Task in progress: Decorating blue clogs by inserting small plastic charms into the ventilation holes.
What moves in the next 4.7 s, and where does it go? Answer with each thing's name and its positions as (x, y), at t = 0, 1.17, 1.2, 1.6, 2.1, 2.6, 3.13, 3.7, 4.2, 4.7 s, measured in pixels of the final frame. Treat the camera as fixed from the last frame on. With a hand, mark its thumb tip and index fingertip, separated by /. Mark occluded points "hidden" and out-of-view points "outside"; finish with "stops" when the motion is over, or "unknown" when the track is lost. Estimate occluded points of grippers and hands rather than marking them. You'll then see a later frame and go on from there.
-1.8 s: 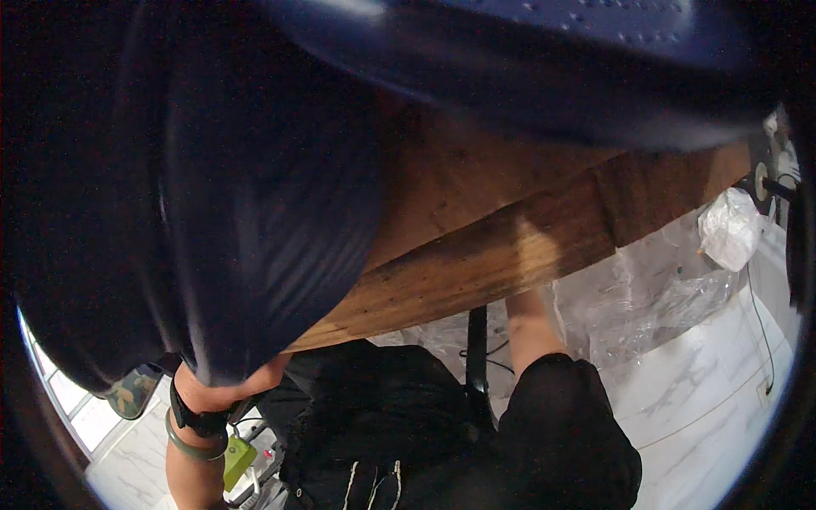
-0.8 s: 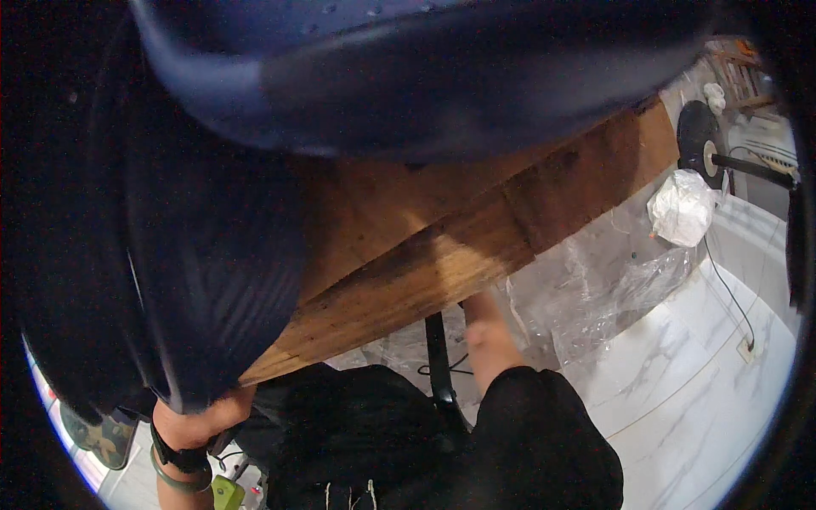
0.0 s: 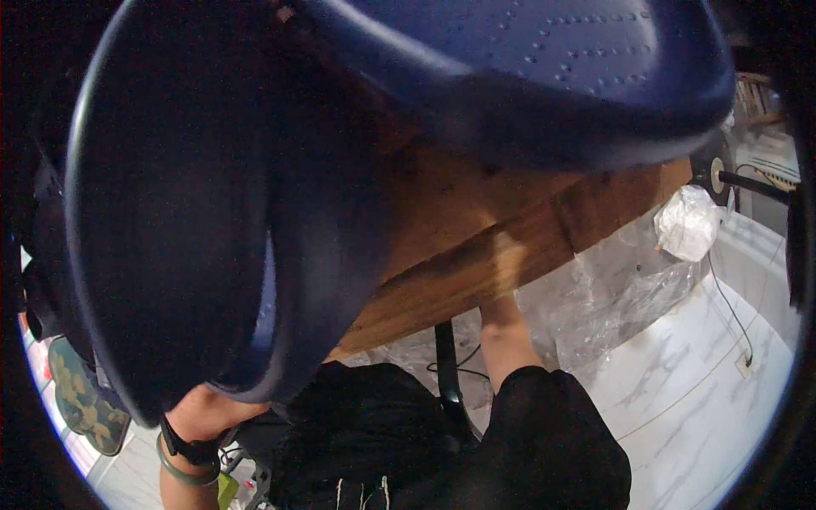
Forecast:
navy blue clog: hidden (114, 365) (119, 370) (158, 346) (160, 359) (160, 366) (171, 364) (171, 369) (149, 387) (160, 355)
red and white oval charm: hidden (149, 294) (154, 282) (137, 317) (124, 351) (105, 343) (111, 334) (109, 338) (107, 341) (116, 352)
left hand: (275, 381)/(247, 322) (181, 417)/(155, 412) (173, 407)/(141, 402) (172, 368)/(137, 346) (185, 387)/(151, 364) (178, 373)/(136, 354) (178, 373)/(139, 346) (169, 378)/(139, 349) (169, 392)/(119, 372) (236, 405)/(158, 379)
right hand: (468, 254)/(468, 239) (228, 279)/(197, 244) (225, 260)/(202, 232) (237, 188)/(219, 171) (152, 312)/(145, 297) (126, 315)/(116, 313) (135, 312)/(128, 309) (153, 314)/(145, 310) (129, 315)/(126, 314) (141, 331)/(131, 323)

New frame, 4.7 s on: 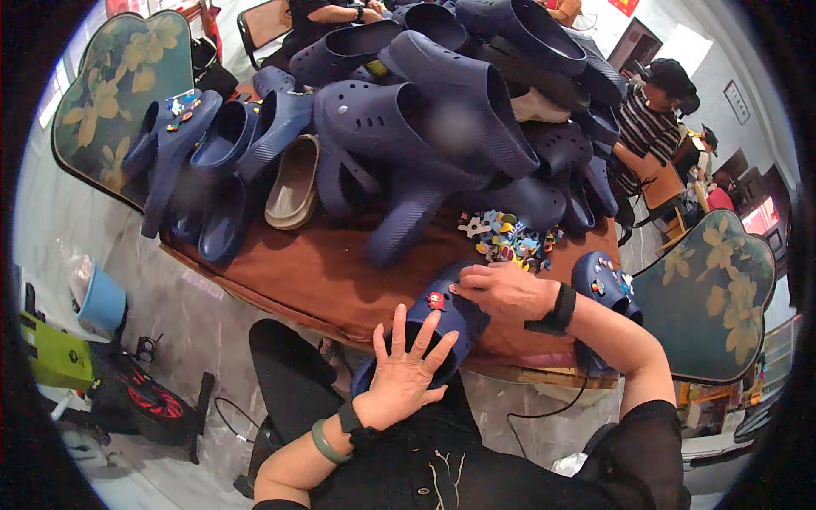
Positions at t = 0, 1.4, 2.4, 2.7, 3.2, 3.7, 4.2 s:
white bear charm: (499, 304) (499, 304) (464, 338) (458, 339) (466, 340) stops
round green charm: (517, 289) (517, 289) (517, 289) (517, 289) (517, 289) (516, 293) (497, 318)
right hand: (479, 310)/(458, 291) (476, 280)/(483, 267) (461, 349)/(467, 343) (455, 360)/(459, 346) (493, 316)/(496, 309) (510, 298)/(520, 287) (500, 326)/(501, 310)

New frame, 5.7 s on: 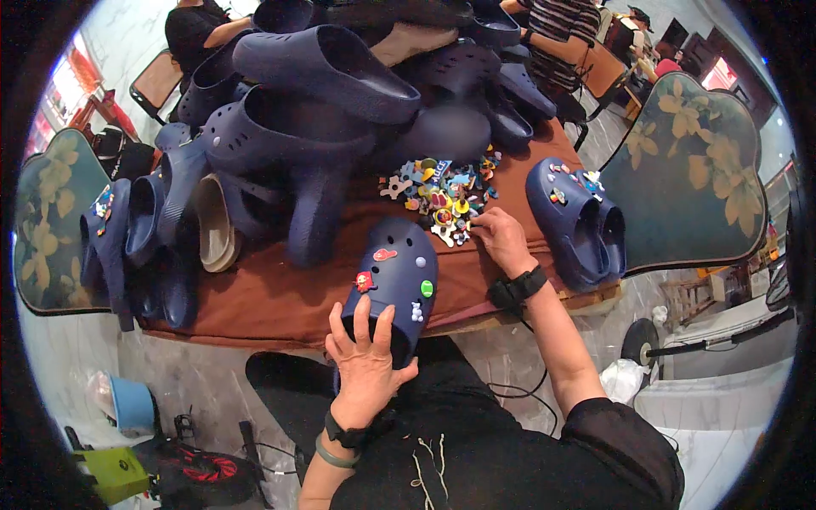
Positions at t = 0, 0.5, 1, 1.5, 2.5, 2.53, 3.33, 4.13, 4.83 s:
round orange charm: hidden (474, 224) (475, 231) (416, 241) hidden hidden hidden (390, 243) (386, 242)
right hand: (475, 231)/(474, 224) (479, 232)/(479, 222) (476, 234)/(481, 224) (428, 247)/(427, 234) (403, 275)/(386, 254) (402, 275)/(386, 255) (390, 247)/(396, 223) (391, 242)/(398, 209) (386, 244)/(386, 216)

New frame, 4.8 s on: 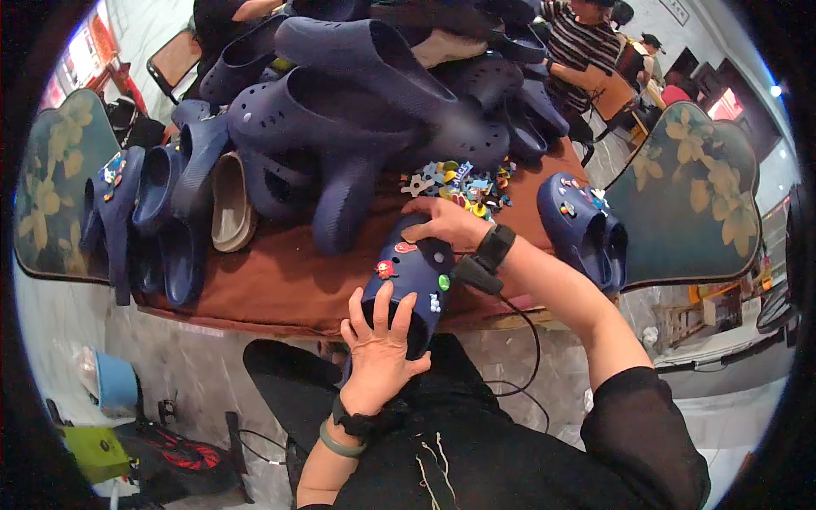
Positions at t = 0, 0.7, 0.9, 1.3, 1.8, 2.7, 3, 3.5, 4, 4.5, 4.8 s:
navy blue clog: (408, 283) (408, 283) (410, 282) (410, 282) (409, 283) (407, 282) (410, 280) (413, 287) (424, 275) (638, 244) (621, 222)
small white and dark charm: hidden hidden (487, 227) (470, 239) (431, 234) (426, 238) (430, 242) (420, 241) (445, 199) hidden hidden
left hand: (423, 359)/(409, 297) (416, 362)/(404, 300) (416, 361)/(403, 301) (413, 363)/(400, 302) (416, 361)/(404, 302) (422, 362)/(410, 301) (423, 362)/(411, 299) (404, 345)/(385, 291) (385, 292)/(387, 277) (486, 239)/(474, 206) (383, 83)/(292, 76)
right hand: (403, 240)/(403, 213) (461, 210)/(458, 203) (488, 228)/(487, 225) (469, 245)/(474, 237) (437, 245)/(438, 236) (432, 242)/(432, 233) (425, 242)/(431, 219) (411, 240)/(418, 217) (452, 345)/(476, 283) (645, 279)/(649, 258) (650, 257)/(637, 253)

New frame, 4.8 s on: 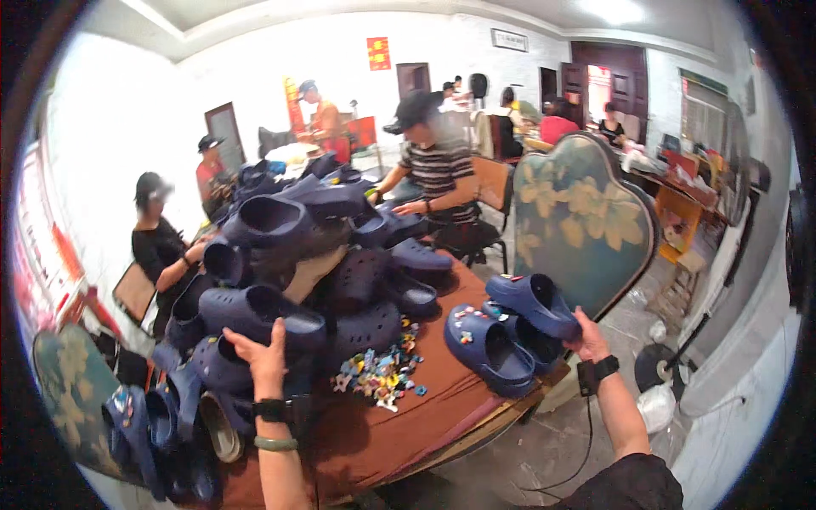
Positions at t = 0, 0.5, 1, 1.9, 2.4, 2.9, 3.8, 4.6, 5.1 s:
navy blue clog: (261, 319) (259, 334) (351, 478) (358, 459) (365, 467) (370, 461) (365, 454) stops
yellow-rimmed cartoon charm: hidden hidden hidden (351, 419) (331, 450) stops
pink flip-flop charm: hidden hidden hidden hidden hidden hidden hidden (358, 403) (338, 434)
left hand: (281, 321)/(224, 329) (250, 365)/(224, 336) outside/(314, 478) (406, 509)/(359, 468) outside/(374, 465) stops
right hand: (578, 309)/(566, 315) (572, 358)/(568, 356) (424, 409)/(420, 404) (363, 416)/(364, 417) (346, 452)/(347, 442) (351, 460)/(347, 455) (373, 440)/(356, 440) (370, 405)/(368, 401) (350, 436)/(345, 416)

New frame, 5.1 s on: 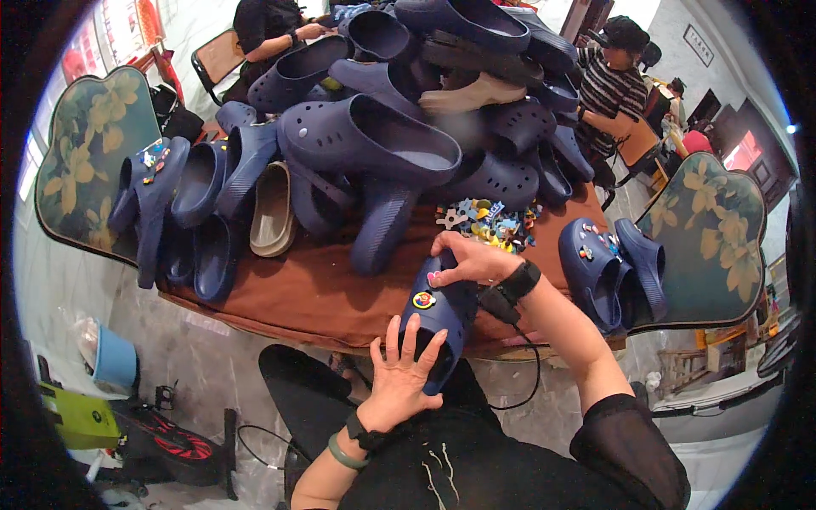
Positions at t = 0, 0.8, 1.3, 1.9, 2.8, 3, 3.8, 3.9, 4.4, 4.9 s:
round yellow charm: hidden hidden (504, 251) (469, 326) (462, 320) (464, 324) (455, 317) stops
right hand: (433, 283)/(432, 258) (430, 282)/(432, 261) (503, 250)/(509, 240) (470, 336)/(473, 327) (467, 336)/(464, 320) (470, 334)/(468, 323) (453, 322)/(456, 314) (450, 320)/(456, 315) (465, 319)/(460, 308) (479, 308)/(478, 304)

